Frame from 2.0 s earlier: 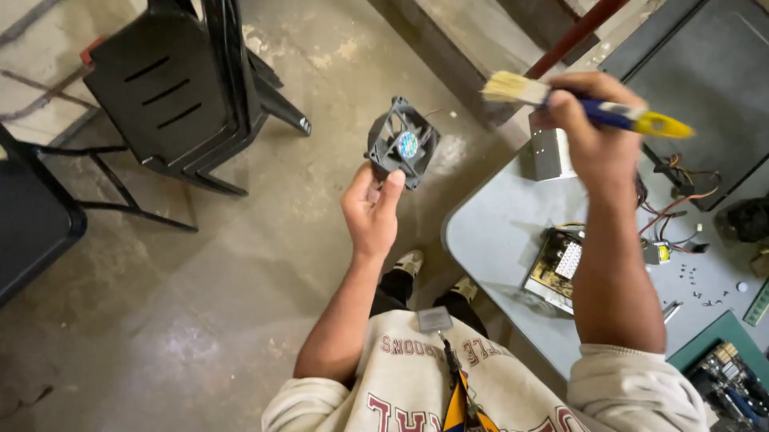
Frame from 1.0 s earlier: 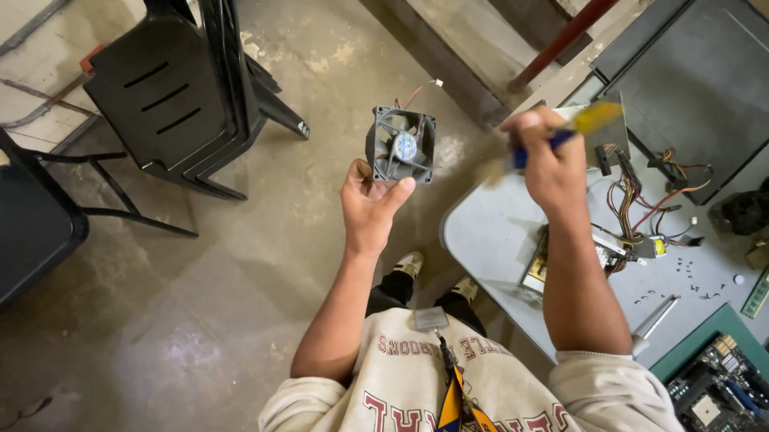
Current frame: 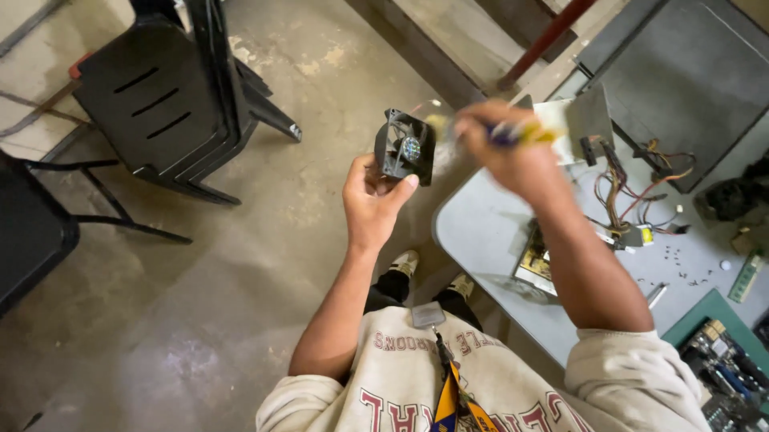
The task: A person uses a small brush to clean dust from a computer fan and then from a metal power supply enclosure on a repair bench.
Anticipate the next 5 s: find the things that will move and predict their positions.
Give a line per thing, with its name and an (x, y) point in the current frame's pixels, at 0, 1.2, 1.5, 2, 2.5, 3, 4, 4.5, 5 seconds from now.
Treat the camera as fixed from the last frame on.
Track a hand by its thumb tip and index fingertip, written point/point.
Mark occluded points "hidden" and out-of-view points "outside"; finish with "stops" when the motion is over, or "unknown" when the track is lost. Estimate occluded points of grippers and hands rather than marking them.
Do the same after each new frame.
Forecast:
paintbrush with blue and yellow handle: (493, 132) (512, 126) (545, 103) (488, 150) (507, 124) (468, 141) (473, 152) (476, 159) (479, 170)
left hand: (412, 177)/(389, 162) (410, 171)/(389, 152) (403, 164)/(379, 142) (416, 180)/(393, 160) (413, 176)/(389, 165) (427, 181)/(390, 140) (420, 194)/(393, 150) (403, 174)/(397, 160) (408, 172)/(402, 171)
right hand: (458, 132)/(454, 124) (473, 116)/(471, 131) (512, 86)/(496, 73) (447, 157)/(438, 154) (484, 119)/(481, 94) (432, 145)/(434, 138) (439, 144)/(436, 155) (439, 150)/(437, 164) (450, 166)/(444, 155)

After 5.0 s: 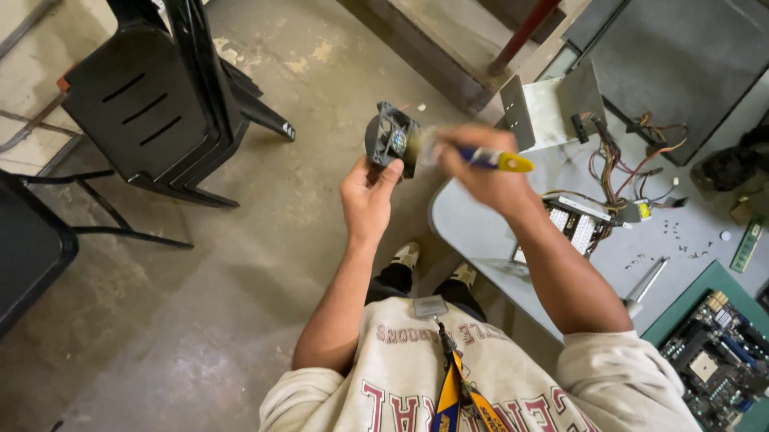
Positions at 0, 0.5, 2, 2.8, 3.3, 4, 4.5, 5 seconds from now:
black computer fan: (392, 139) (396, 140) (403, 130) (403, 128) (391, 133) (393, 134) (389, 137) (392, 141)
paintbrush with blue and yellow handle: (469, 154) (470, 145) (479, 132) (479, 133) (512, 91) (493, 132) (527, 116) (529, 145)
left hand: (399, 161)/(393, 160) (400, 157)/(395, 160) (403, 152)/(396, 142) (402, 148)/(396, 140) (388, 151)/(381, 142) (391, 156)/(390, 156) (384, 153)/(379, 144) (385, 154)/(381, 150)
right hand: (439, 151)/(433, 140) (435, 147)/(429, 149) (445, 138)/(435, 138) (443, 136)/(437, 128) (493, 80)/(486, 64) (456, 125)/(456, 106) (492, 102)/(496, 93) (485, 137)/(490, 128)

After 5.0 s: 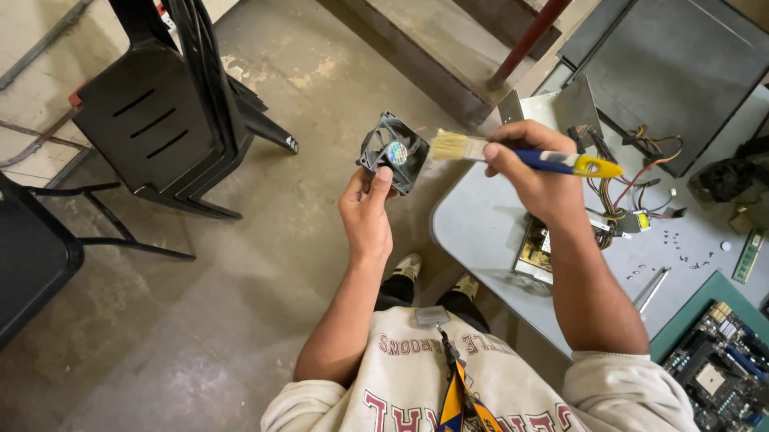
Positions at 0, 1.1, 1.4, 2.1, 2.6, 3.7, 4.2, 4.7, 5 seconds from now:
black computer fan: (393, 152) (401, 153) (403, 151) (400, 150) (393, 152) (402, 149) (413, 149) (426, 149) (431, 149)
paintbrush with blue and yellow handle: (526, 156) (506, 120) (502, 145) (507, 149) (509, 165) (477, 154) (496, 137) (499, 136) (507, 104)
left hand: (386, 165)/(382, 162) (395, 170)/(388, 163) (398, 168)/(392, 161) (387, 163)/(385, 159) (373, 166)/(375, 163) (398, 163)/(388, 150) (404, 162)/(395, 146) (429, 161)/(421, 148) (437, 159)/(429, 149)
right hand: (483, 149)/(487, 139) (483, 111)/(485, 90) (470, 136)/(467, 132) (503, 135)/(489, 122) (489, 149)/(476, 138) (454, 149)/(452, 133) (459, 140)/(450, 124) (459, 129)/(450, 130) (467, 111)/(457, 115)

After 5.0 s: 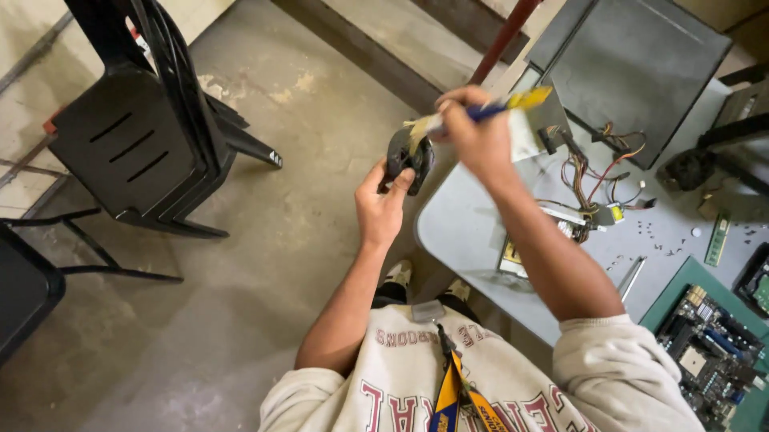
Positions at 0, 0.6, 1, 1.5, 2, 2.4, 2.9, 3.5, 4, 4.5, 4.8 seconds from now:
black computer fan: (408, 160) (401, 159) (397, 153) (400, 161) (396, 163) (391, 155) (386, 150) (387, 156) (381, 160) (379, 156) (385, 159)
paintbrush with blue and yellow handle: (477, 114) (498, 123) (490, 114) (451, 132) (450, 151) (558, 83) (455, 169) (432, 152) (434, 182) (506, 179) (560, 149)
left hand: (414, 169)/(406, 159) (396, 169)/(388, 157) (386, 169)/(379, 157) (404, 174)/(394, 157) (404, 180)/(393, 164) (392, 185)/(384, 168) (383, 174)/(374, 171) (368, 165)/(370, 151) (325, 163)/(367, 153) (367, 181)/(355, 160) (374, 182)/(361, 161)
right hand: (440, 122)/(431, 126) (450, 118)/(450, 98) (460, 108)/(458, 94) (414, 137)/(421, 136) (399, 162)/(400, 154) (521, 62)/(522, 58) (428, 178)/(420, 171) (416, 149)/(414, 140) (405, 185)/(403, 158) (492, 161)/(463, 147) (554, 119)/(514, 139)

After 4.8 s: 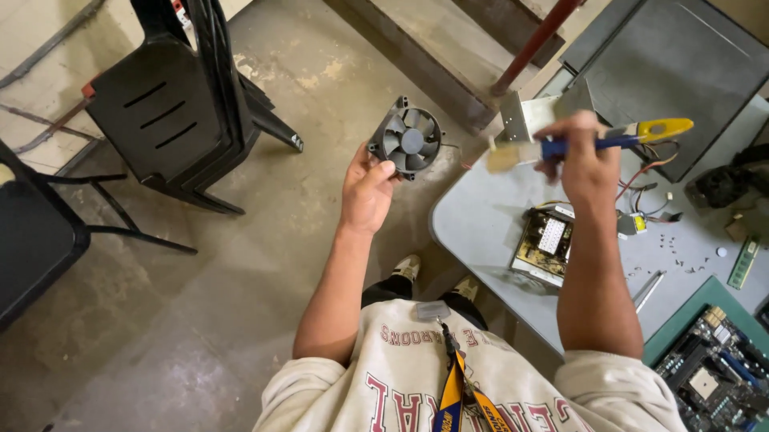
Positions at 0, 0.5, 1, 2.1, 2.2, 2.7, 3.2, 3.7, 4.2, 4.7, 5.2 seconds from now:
black computer fan: (408, 139) (405, 146) (398, 140) (405, 148) (408, 145) (414, 152) (412, 148) (427, 147) (416, 144) stops
paintbrush with blue and yellow handle: (589, 143) (497, 132) (497, 127) (474, 144) (493, 140) (522, 176) (489, 175) (506, 151) (599, 140) (505, 146) (479, 156)
left hand: (395, 161)/(385, 140) (405, 172)/(392, 149) (405, 167)/(385, 149) (414, 178)/(396, 166) (414, 175)/(397, 158) (422, 189)/(401, 162) (417, 183)/(396, 151) (428, 181)/(411, 147) (417, 181)/(396, 147) (418, 183)/(400, 154) (421, 181)/(407, 155)
right hand: (585, 112)/(541, 131) (468, 128)/(464, 131) (472, 121)/(470, 114) (449, 139)/(452, 137) (471, 132)/(467, 129) (487, 163)/(475, 149) (455, 171)/(439, 162) (466, 159)/(452, 151) (597, 116)/(564, 112) (472, 129)/(460, 127) (450, 154)/(443, 128)

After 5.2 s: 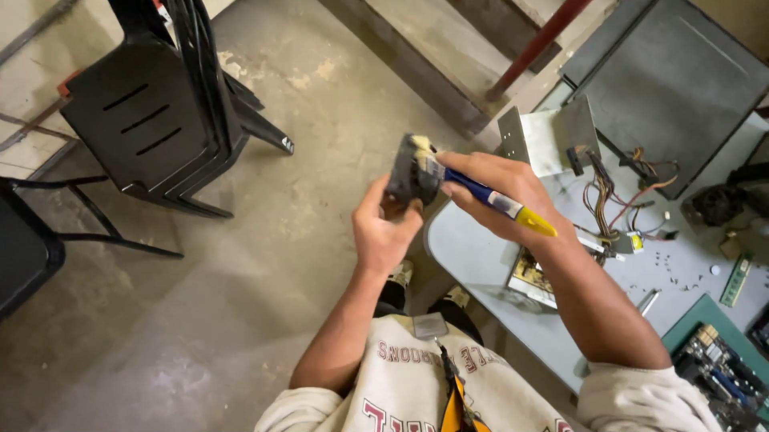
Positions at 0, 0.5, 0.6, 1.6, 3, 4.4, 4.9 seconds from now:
black computer fan: (411, 172) (420, 176) (419, 170) (422, 179) (404, 179) (434, 184) (437, 183)
paintbrush with blue and yellow handle: (478, 188) (479, 190) (478, 184) (557, 153) (484, 206) (483, 207) (485, 196)
left hand: (416, 207)/(402, 180) (427, 195)/(418, 170) (423, 190)/(412, 164) (411, 191)/(409, 175) (414, 205)/(405, 191) (430, 181)/(427, 199) (428, 169)/(431, 185)
right hand: (449, 185)/(442, 158) (446, 185)/(435, 172) (447, 185)/(434, 173) (523, 141)/(516, 133) (453, 206)/(446, 182) (461, 202)/(453, 183) (467, 196)/(460, 175)

